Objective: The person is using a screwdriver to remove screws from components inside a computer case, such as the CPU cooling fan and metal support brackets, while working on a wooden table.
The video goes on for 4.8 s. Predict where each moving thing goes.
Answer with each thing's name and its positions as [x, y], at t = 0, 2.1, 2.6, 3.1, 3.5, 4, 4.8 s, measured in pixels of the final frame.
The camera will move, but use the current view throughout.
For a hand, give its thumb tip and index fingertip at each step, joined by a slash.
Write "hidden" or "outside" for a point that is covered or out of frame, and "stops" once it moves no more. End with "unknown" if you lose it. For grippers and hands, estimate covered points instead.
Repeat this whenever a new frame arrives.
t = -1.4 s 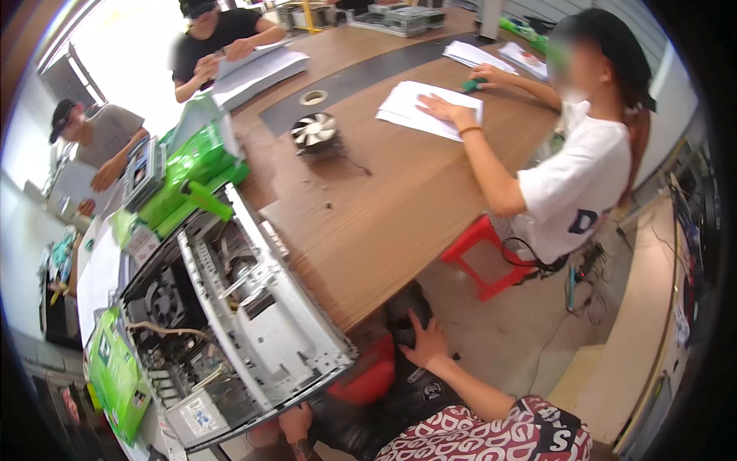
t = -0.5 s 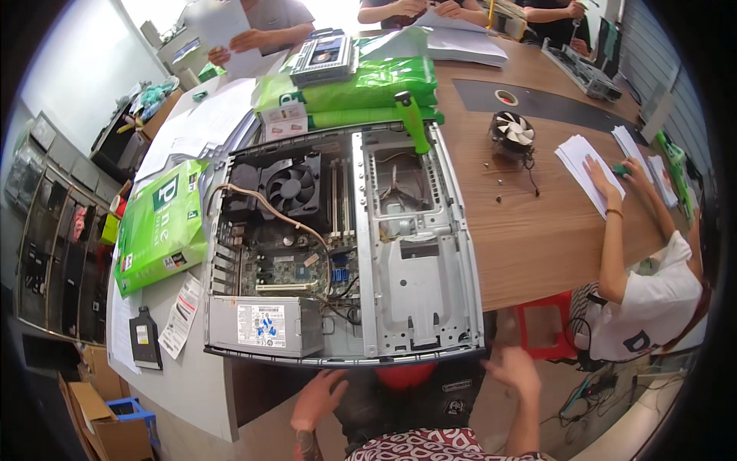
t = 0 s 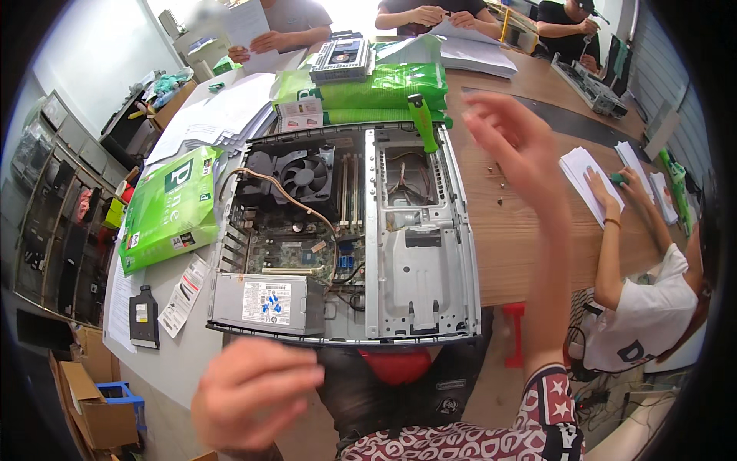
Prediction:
green-handled screwdriver: [425, 129] [385, 88] [383, 91] [373, 97] [363, 103] [362, 98] [369, 94]
left hand: [305, 401]/[320, 373] [351, 165]/[354, 160] [354, 168]/[358, 161] [373, 157]/[379, 147] [380, 155]/[377, 150] [369, 154]/[374, 144] [372, 152]/[377, 143]
right hand: [469, 126]/[468, 107] [385, 51]/[367, 66] [393, 48]/[371, 65] [377, 56]/[349, 72] [352, 81]/[348, 78] [356, 76]/[350, 73] [373, 62]/[357, 62]

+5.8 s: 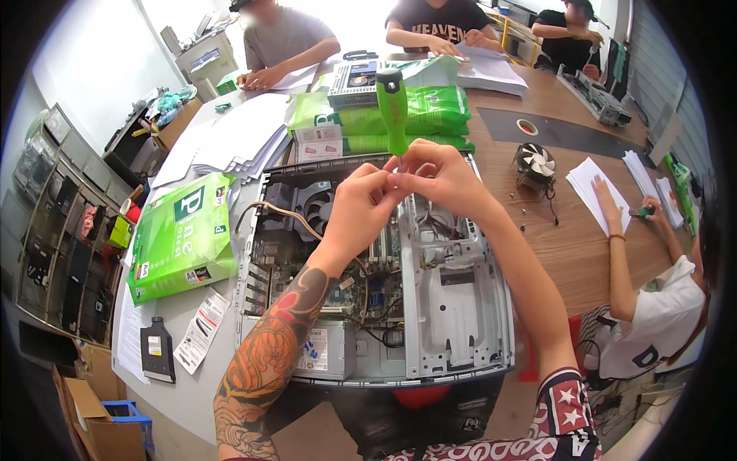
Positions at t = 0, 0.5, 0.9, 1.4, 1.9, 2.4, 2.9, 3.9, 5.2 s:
green-handled screwdriver: [394, 122] [412, 120] [392, 125] [387, 139] [394, 131] [409, 126] [410, 119] [408, 121] [379, 135]
left hand: [404, 190]/[399, 183] [381, 194]/[387, 181] [375, 190]/[379, 180] [381, 194]/[383, 184] [383, 194]/[385, 185] [389, 196]/[391, 188] [390, 200]/[392, 194] [392, 202]/[395, 197] [386, 208]/[392, 196]
right hand: [392, 180]/[393, 172] [400, 175]/[395, 173] [396, 179]/[390, 177] [394, 188]/[391, 181] [399, 187]/[399, 180] [404, 182]/[408, 177] [404, 179]/[404, 175] [406, 180]/[400, 178] [396, 188]/[395, 182]

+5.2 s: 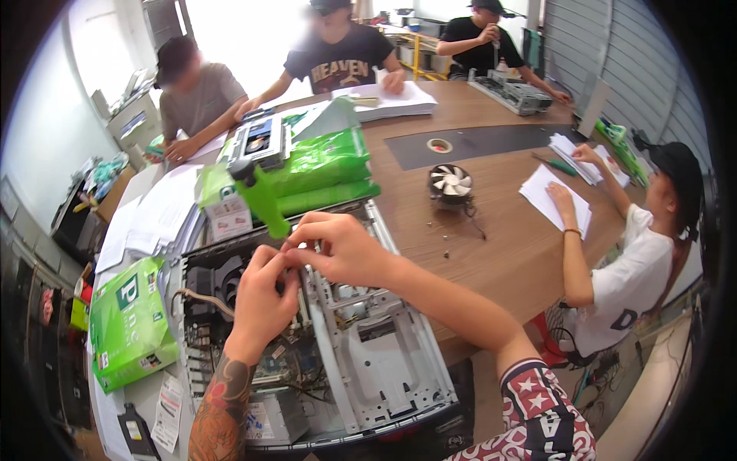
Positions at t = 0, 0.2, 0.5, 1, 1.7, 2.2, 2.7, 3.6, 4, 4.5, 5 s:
green-handled screwdriver: [266, 206] [252, 217] [255, 220] [253, 220] [263, 211] [269, 208] [277, 194] [265, 213] [323, 211] [274, 202] [290, 191]
left hand: [291, 275]/[293, 262] [287, 274]/[286, 263] [289, 275]/[287, 262] [288, 275]/[285, 264] [289, 276]/[290, 264] [288, 278]/[289, 262] [290, 277]/[292, 264] [301, 267]/[298, 265] [310, 263]/[312, 261] [301, 261]/[303, 261] [304, 261]/[306, 257]
right hand: [291, 258]/[289, 251] [282, 262]/[288, 253] [282, 264]/[292, 255] [280, 265]/[287, 255] [283, 259]/[290, 251] [286, 257]/[291, 251] [288, 251]/[284, 244] [299, 261]/[294, 223] [540, 345]/[537, 341] [437, 384]/[460, 350] [487, 326]/[488, 318]

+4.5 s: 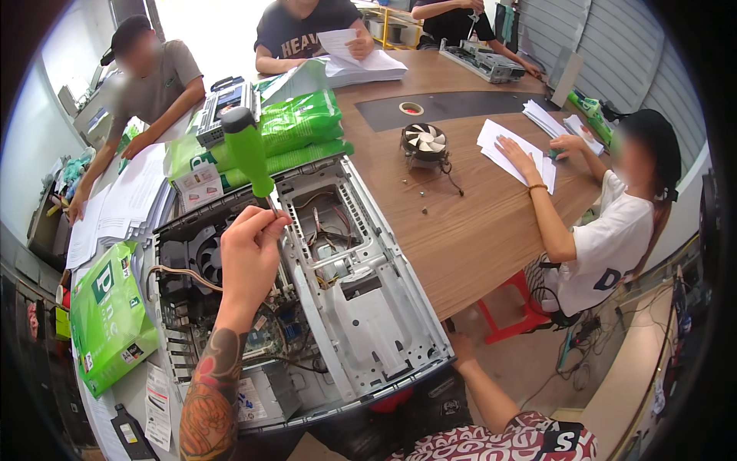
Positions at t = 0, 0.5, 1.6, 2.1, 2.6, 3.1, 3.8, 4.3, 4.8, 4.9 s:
green-handled screwdriver: [252, 161] [269, 150] [292, 151] [274, 146] [281, 144] [285, 147] stops
right hand: [425, 350]/[444, 314] [478, 279]/[478, 270] [276, 210]/[266, 196] [282, 204]/[272, 199] [281, 203]/[277, 198] [282, 206]/[278, 201] [284, 201]/[278, 196] [283, 202]/[278, 197] [282, 203]/[282, 200] [282, 204]/[283, 201]

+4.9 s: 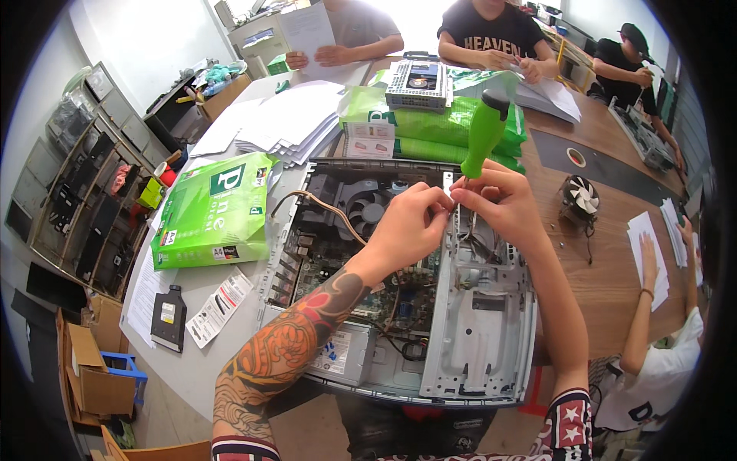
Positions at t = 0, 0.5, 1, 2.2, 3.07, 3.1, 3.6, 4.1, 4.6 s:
green-handled screwdriver: [483, 142] [482, 138] [475, 134] [475, 128] [499, 126] [501, 127] [497, 126] [506, 133] [508, 137]
left hand: [443, 212]/[446, 208] [446, 217]/[448, 207] [445, 217]/[448, 208] [441, 205]/[443, 204] [441, 208]/[444, 207] [440, 208]/[443, 207] [394, 284]/[396, 274] [401, 288]/[403, 276] [406, 289]/[406, 278]
right hand: [456, 195]/[457, 192] [455, 194]/[453, 188] [460, 194]/[449, 183] [463, 193]/[453, 182] [466, 189]/[458, 177] [467, 188]/[458, 176] [471, 183]/[463, 176] stops

